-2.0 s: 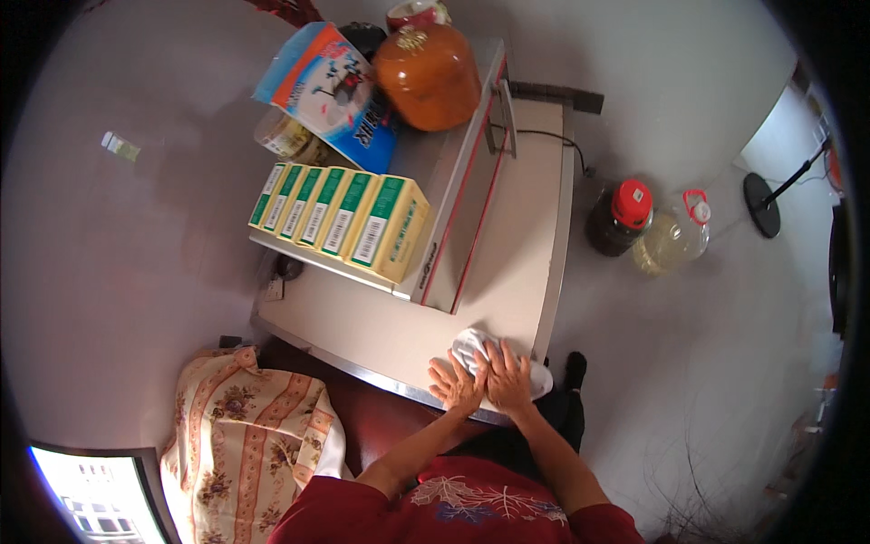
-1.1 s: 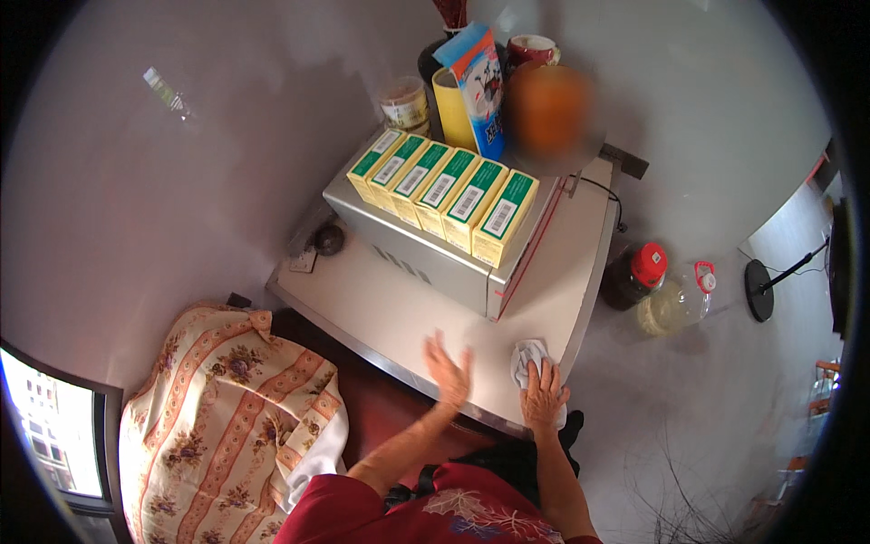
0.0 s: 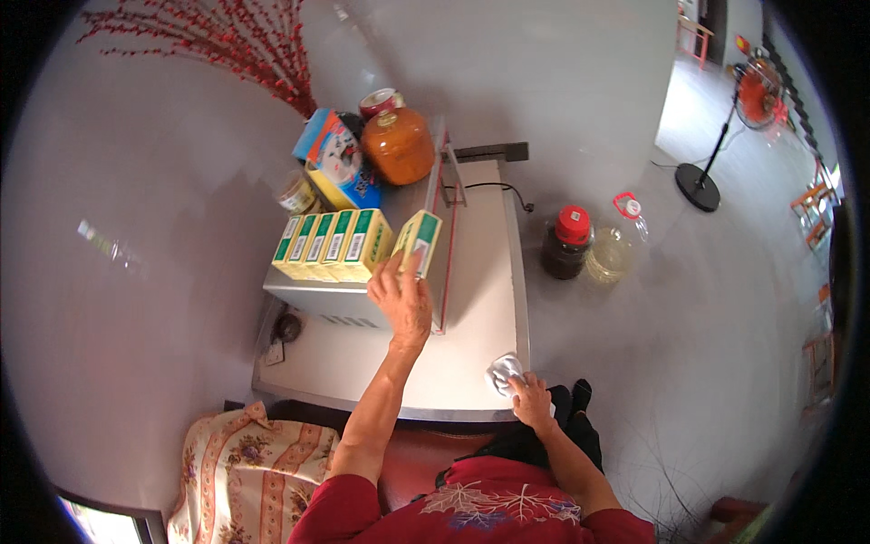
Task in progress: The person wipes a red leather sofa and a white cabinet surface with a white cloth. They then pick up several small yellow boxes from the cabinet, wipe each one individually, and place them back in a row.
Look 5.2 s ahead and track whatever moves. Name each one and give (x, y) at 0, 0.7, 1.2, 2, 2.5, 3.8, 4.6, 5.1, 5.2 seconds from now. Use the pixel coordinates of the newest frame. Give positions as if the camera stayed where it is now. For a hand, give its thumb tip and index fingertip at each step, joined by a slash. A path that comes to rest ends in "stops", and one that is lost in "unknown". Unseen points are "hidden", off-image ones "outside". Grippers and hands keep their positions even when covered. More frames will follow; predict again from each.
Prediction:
white cloth: (508, 375) (536, 353) (522, 367) (589, 340) (566, 370) (537, 427) (505, 436) (528, 404) (527, 416)
small yellow and green box: (416, 242) (518, 387) (507, 400) (544, 367) (538, 401) (498, 374) (514, 384) (500, 380) (489, 388)
left hand: (417, 280)/(415, 253) (524, 401)/(512, 374) (527, 399)/(512, 373) (520, 375)/(515, 352) (540, 395)/(541, 374) (474, 355)/(513, 350) (485, 365)/(517, 367) (481, 364)/(496, 363) (471, 368)/(491, 366)
right hand: (517, 396)/(513, 376) (534, 371)/(549, 352) (524, 389)/(538, 370) (582, 352)/(593, 334) (568, 371)/(566, 350) (530, 420)/(525, 412) (527, 455)/(518, 439) (526, 410)/(527, 401) (526, 419)/(524, 414)

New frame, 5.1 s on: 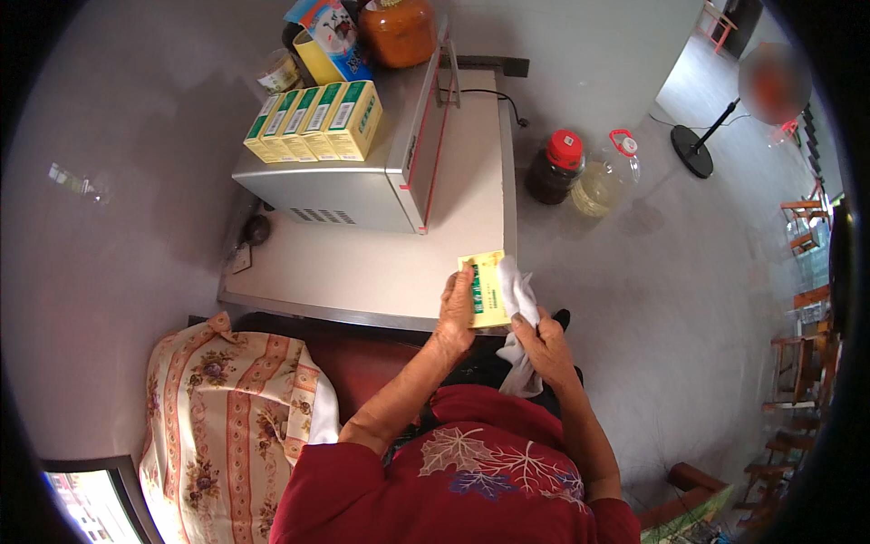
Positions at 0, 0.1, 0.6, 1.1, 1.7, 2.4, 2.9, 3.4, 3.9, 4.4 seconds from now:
white cloth: (518, 316) (516, 329) (512, 345) (522, 346) (520, 343) (524, 346) (529, 350) (555, 322) (580, 263) (524, 266)
small yellow and green box: (485, 288) (474, 296) (464, 291) (343, 263) (335, 252) (328, 256) stops
small yellow and green box: (355, 118) (355, 118) (355, 118) (355, 118) (355, 118) (355, 118) (362, 115) (437, 167) (540, 301) (551, 270)
left hand: (468, 266)/(481, 268) (456, 270)/(477, 271) (454, 273)/(456, 270) (350, 257)/(325, 253) (343, 258)/(320, 246) (339, 215)/(295, 202) (375, 157)/(358, 124) (430, 206)/(397, 172) (521, 308)/(532, 278) (499, 277)/(535, 273)
right hand: (517, 321)/(516, 313) (516, 332)/(512, 327) (507, 330)/(501, 333) (528, 333)/(520, 344) (526, 333)/(519, 342) (529, 338)/(520, 341) (536, 341)/(525, 345) (557, 320)/(552, 313) (579, 277)/(575, 257) (522, 318)/(539, 282)

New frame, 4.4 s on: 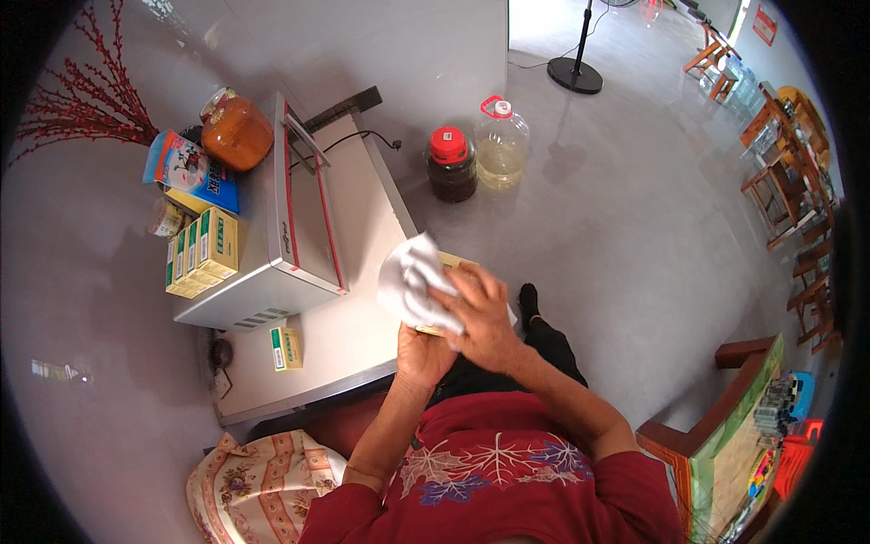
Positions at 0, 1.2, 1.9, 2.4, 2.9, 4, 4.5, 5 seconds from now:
white cloth: (416, 283) (455, 268) (452, 257) (426, 269) (456, 326) (487, 277) (466, 307) (451, 323)
small yellow and green box: (447, 272) (456, 323) (443, 304) (441, 319) (408, 289) (436, 326) (445, 349) (417, 319)
left hand: (404, 302)/(439, 281) (477, 355)/(451, 292) (425, 303)/(440, 275) (426, 298)/(440, 275) (391, 280)/(416, 267) (431, 342)/(446, 299) (446, 378)/(445, 317) (407, 324)/(418, 299)
right hand: (440, 327)/(435, 289) (459, 276)/(452, 265) (461, 290)/(464, 260) (449, 305)/(443, 274) (471, 342)/(470, 323) (494, 303)/(492, 271) (483, 321)/(472, 299) (445, 319)/(446, 298)

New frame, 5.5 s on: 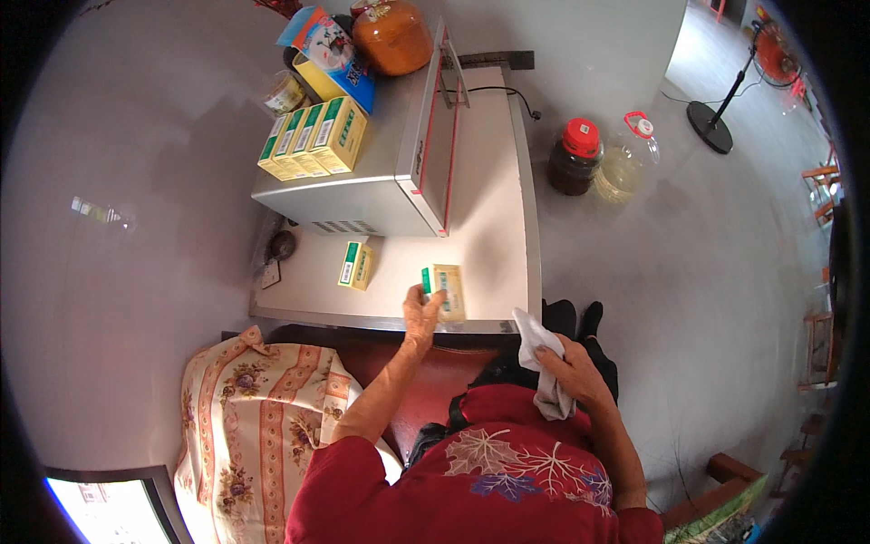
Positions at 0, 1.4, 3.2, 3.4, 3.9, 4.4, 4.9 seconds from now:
white cloth: (541, 356) (542, 352) (561, 305) (587, 301) (585, 336) (595, 316) (601, 288)
small yellow and green box: (443, 291) (375, 267) stops
small yellow and green box: (340, 133) (340, 133) (537, 276) (549, 301) (542, 292) (554, 313) (564, 334)
left hand: (443, 292)/(434, 287) (356, 158)/(320, 136) (507, 255)/(542, 257) (521, 259)/(552, 258) (521, 258)/(549, 265) (551, 281)/(565, 280) (573, 326)/(568, 300)
right hand: (541, 353)/(539, 342) (544, 350)/(540, 343) (558, 322)/(569, 288) (581, 291)/(579, 259) (587, 323)/(585, 294) (590, 338)/(588, 310) (604, 302)/(599, 281)

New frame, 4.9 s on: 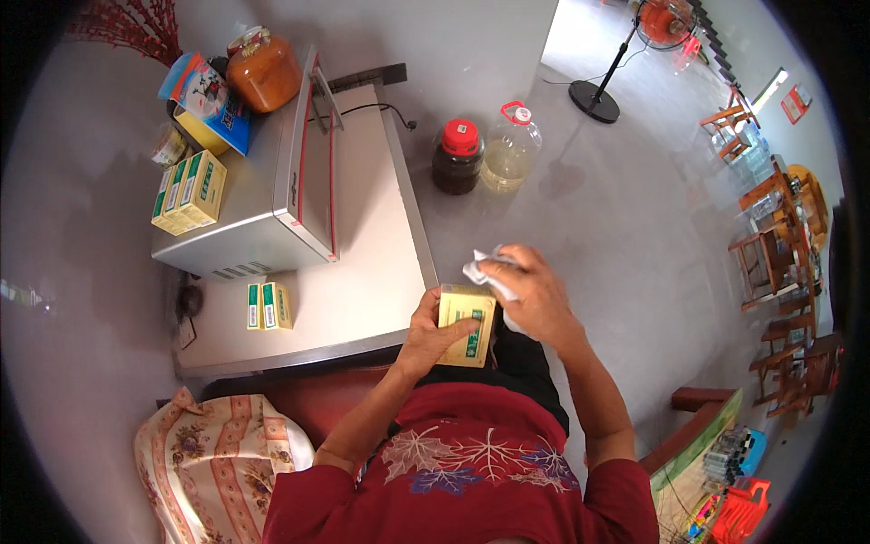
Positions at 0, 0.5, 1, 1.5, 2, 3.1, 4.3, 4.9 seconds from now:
white cloth: (488, 275) (507, 313) (498, 328) (516, 289) (444, 293) (429, 290) (450, 299) (483, 311)
small yellow and green box: (465, 326) (452, 339) (441, 338) (413, 319) (430, 269) hidden (405, 269) (446, 293)
left hand: (472, 317)/(462, 294) (459, 357)/(458, 315) (448, 356)/(444, 315) (422, 313)/(414, 285) (398, 271)/(430, 264) (415, 281)/(443, 264) (375, 260)/(404, 247) (409, 271)/(438, 262)
right hand: (495, 287)/(483, 269) (502, 320)/(484, 300) (508, 340)/(488, 322) (520, 305)/(507, 280) (447, 333)/(436, 311) (443, 314)/(431, 286) (453, 334)/(457, 314) (485, 301)/(484, 273)

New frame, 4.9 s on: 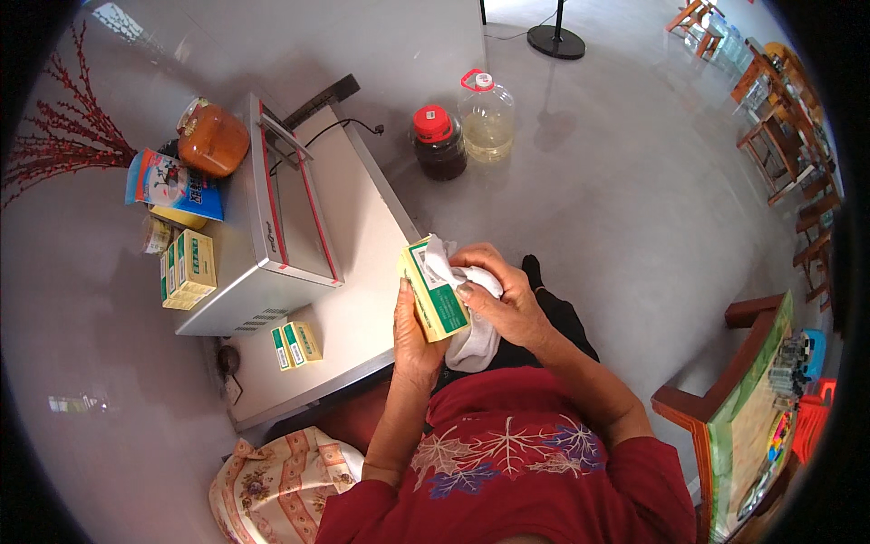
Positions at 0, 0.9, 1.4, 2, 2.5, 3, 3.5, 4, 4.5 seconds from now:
white cloth: (469, 299) (457, 343) (468, 346) (485, 347) (469, 291) (414, 333) (454, 354) stops
small yellow and green box: (434, 290) (412, 310) (406, 320) (432, 320) (406, 320) (382, 313) (312, 327) (313, 328) (307, 332)
left hand: (392, 279)/(422, 260) (418, 318)/(415, 301) (413, 338)/(405, 310) (428, 362)/(397, 311) (416, 340)/(398, 315) (378, 312)/(379, 313) (326, 328)/(304, 332) (323, 329)/(299, 328) (300, 323)/(268, 330)
right hand: (468, 289)/(459, 261) (450, 339)/(441, 322) (445, 323)/(440, 302) (469, 330)/(450, 319) (467, 262)/(456, 256) (434, 353)/(416, 334) (458, 359)/(445, 340) stops

